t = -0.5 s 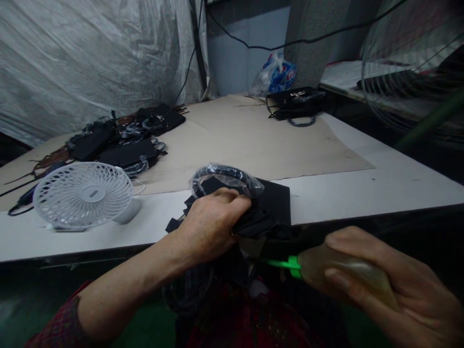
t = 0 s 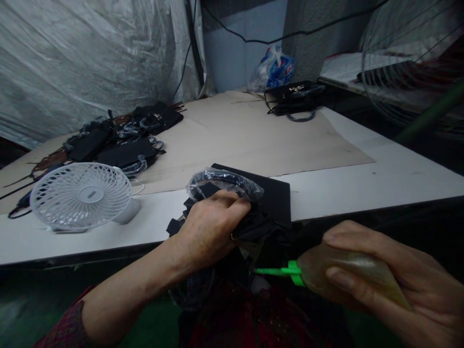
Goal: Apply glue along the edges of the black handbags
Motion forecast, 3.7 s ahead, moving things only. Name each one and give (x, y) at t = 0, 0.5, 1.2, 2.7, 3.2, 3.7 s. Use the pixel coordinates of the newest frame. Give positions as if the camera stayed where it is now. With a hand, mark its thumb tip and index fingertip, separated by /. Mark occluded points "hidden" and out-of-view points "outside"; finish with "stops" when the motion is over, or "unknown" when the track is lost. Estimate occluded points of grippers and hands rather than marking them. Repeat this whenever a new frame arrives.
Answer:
glue bottle with green nozzle: (344, 276) (343, 278) (340, 285) (338, 293) (330, 281) (334, 281)
left hand: (239, 220)/(242, 215) (236, 221)/(245, 216) (238, 226)/(244, 222) (240, 230)/(247, 224) (239, 231)/(244, 227) (239, 229)/(243, 227)
right hand: (326, 260)/(323, 249) (328, 276)/(324, 260) (323, 271)/(319, 258) (316, 273)/(311, 257) (314, 269)/(310, 258) (321, 273)/(317, 256)

